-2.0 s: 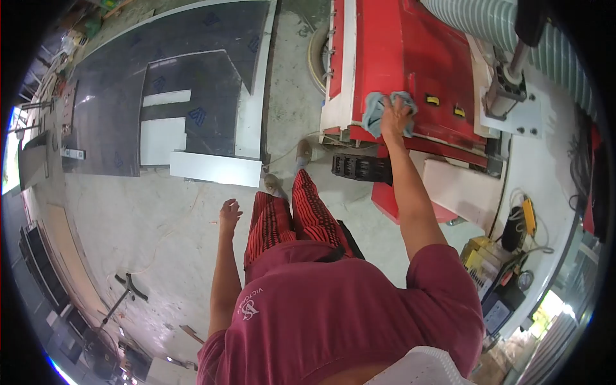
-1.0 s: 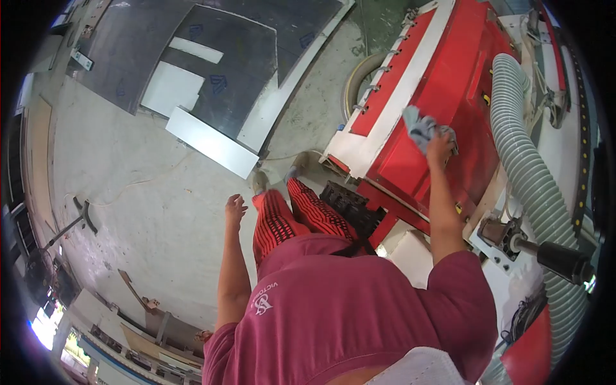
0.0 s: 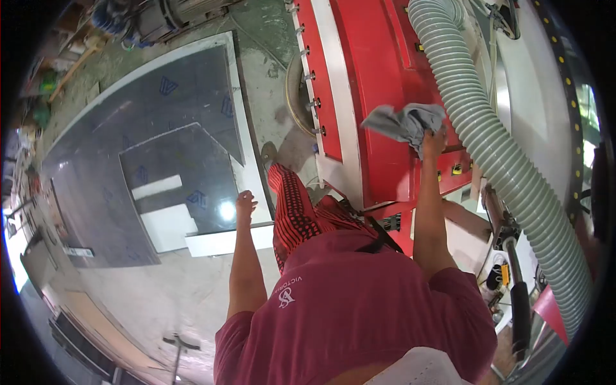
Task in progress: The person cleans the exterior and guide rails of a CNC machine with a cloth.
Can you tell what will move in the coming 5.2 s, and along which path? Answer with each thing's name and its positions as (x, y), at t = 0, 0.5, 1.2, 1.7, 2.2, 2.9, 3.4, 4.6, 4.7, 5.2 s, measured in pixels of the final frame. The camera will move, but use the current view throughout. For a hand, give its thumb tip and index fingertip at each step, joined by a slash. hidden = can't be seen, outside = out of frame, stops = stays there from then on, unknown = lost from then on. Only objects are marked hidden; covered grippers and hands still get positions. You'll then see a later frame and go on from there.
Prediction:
light blue-gray cloth: (411, 124) (413, 117) (428, 118) (406, 89) (356, 72) (374, 32) outside outside outside outside
left hand: (249, 193)/(250, 190) (223, 160)/(224, 161) (241, 127)/(240, 128) (223, 186)/(225, 187) (278, 98)/(278, 98) (365, 35)/(355, 22) outside outside outside outside
right hand: (422, 130)/(435, 123) (420, 114)/(435, 111) (419, 101)/(437, 103) (408, 77)/(421, 77) (370, 84)/(379, 76) (393, 59)/(391, 65) outside outside outside outside

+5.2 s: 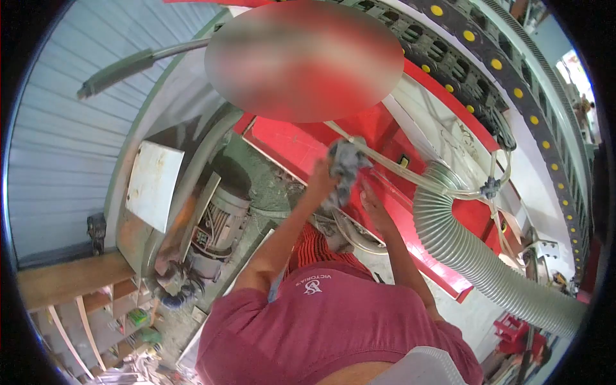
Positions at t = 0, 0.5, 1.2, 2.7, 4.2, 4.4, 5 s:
light blue-gray cloth: (345, 167) (351, 92) (351, 180) (326, 59) (405, 81) (447, 122) (431, 145)
left hand: (336, 174)/(328, 156) (354, 87)/(352, 77) (336, 177)/(343, 173) (332, 67)/(323, 55) (406, 91)/(408, 86) (441, 125)/(441, 123) (434, 133)/(444, 126)
right hand: (360, 196)/(365, 181) (369, 201)/(385, 189) (343, 228)/(348, 218) (362, 269)/(366, 261) (356, 290)/(361, 284) (352, 288)/(355, 282) (358, 288)/(361, 281)

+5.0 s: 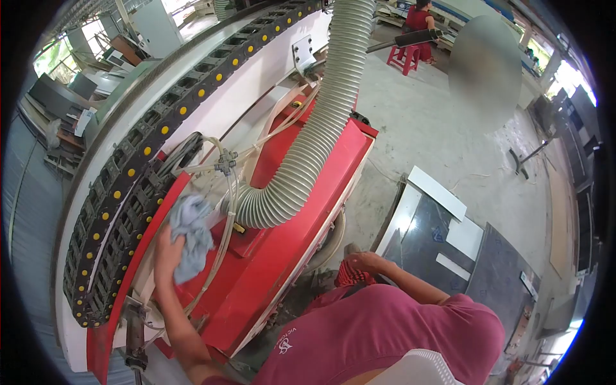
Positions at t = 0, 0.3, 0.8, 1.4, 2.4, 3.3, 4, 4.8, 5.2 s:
light blue-gray cloth: (192, 234) (189, 279) (346, 183) (373, 142) (251, 127) (283, 62) (277, 63) (209, 127) (275, 140)
left hand: (180, 235)/(177, 221) (182, 296)/(166, 285) (348, 185)/(334, 175) (347, 207)/(335, 201) (335, 310)/(336, 309) (290, 318)/(292, 316) (307, 317)/(310, 317) (309, 316)/(306, 317) (314, 334)/(311, 335)
right hand: (351, 263)/(346, 259) (328, 246)/(318, 233) (359, 200)/(341, 167) (379, 148)/(366, 131) (259, 124)/(246, 131) (286, 54)/(287, 47) (273, 57)/(277, 50) (214, 116)/(211, 102) (295, 133)/(271, 126)

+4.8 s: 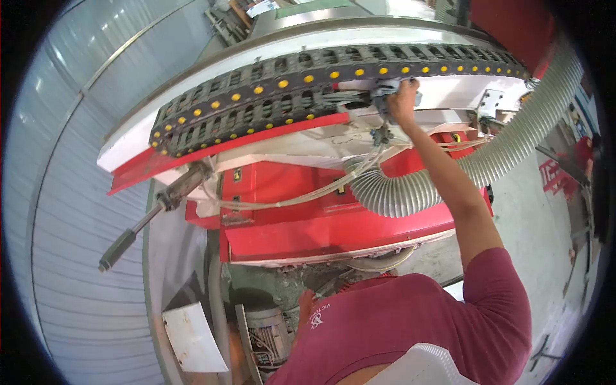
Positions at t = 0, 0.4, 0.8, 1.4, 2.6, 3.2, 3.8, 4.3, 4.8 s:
light blue-gray cloth: (388, 98) (434, 155) (383, 232) (503, 242) (546, 131) (519, 102) (519, 104) (528, 109) (556, 63)
left hand: (317, 293)/(313, 291) (304, 308)/(300, 306) (299, 280)/(298, 279) (464, 205)/(465, 202) (521, 159)/(516, 155) (519, 192)/(513, 187) (473, 248)/(468, 247) (473, 258)/(467, 260) (483, 247)/(478, 250)
right hand: (397, 93)/(403, 81) (451, 163)/(440, 142) (384, 235)/(374, 230) (511, 251)/(516, 237) (552, 140)/(554, 125) (514, 108)/(512, 100) (524, 108)/(523, 102) (532, 114)/(531, 106) (561, 66)/(561, 56)

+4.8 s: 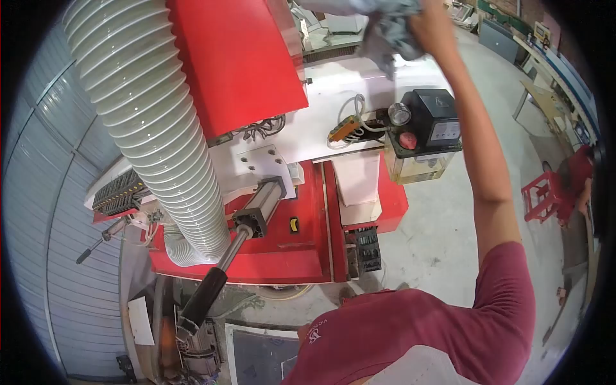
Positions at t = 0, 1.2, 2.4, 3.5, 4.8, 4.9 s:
light blue-gray cloth: (387, 26) (458, 91) (357, 189) (335, 230) (364, 280) (358, 276)
left hand: (310, 312)/(309, 313) (351, 304)/(346, 302) (291, 327)/(291, 328) (291, 350)/(290, 349) (342, 313)/(336, 311) (357, 298)/(342, 293)
right hand: (412, 21)/outside (465, 83)/(452, 75) (363, 192)/(374, 185) (343, 227)/(338, 222) (368, 282)/(361, 276) (368, 275)/(361, 267)

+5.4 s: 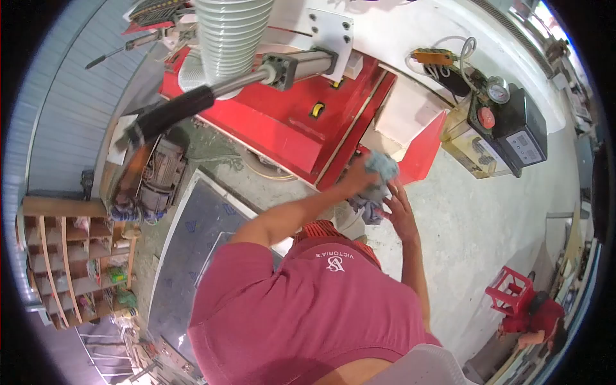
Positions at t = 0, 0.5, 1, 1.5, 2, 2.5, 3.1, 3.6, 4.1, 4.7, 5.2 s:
light blue-gray cloth: (376, 179) (363, 110) (374, 84) (264, 143) (352, 199) (287, 174) (249, 143) (181, 97) (286, 159) (231, 145) (305, 189)
left hand: (375, 174)/(371, 152) (362, 106)/(357, 96) (375, 89)/(369, 77) (269, 140)/(253, 139) (348, 187)/(334, 179) (290, 169)/(276, 171) (257, 133)/(247, 129) (182, 90)/(180, 96) (285, 153)/(283, 142) (242, 147)/(234, 154) (317, 193)/(309, 189)
right hand: (394, 197)/(394, 182) (396, 234)/(394, 230) (391, 244)/(390, 241) (395, 225)/(394, 221) (386, 239)/(384, 232) (360, 228)/(358, 221) (305, 197)/(307, 191) (332, 215)/(338, 211) (325, 206)/(331, 203) (336, 212)/(340, 208) (374, 224)/(375, 216)

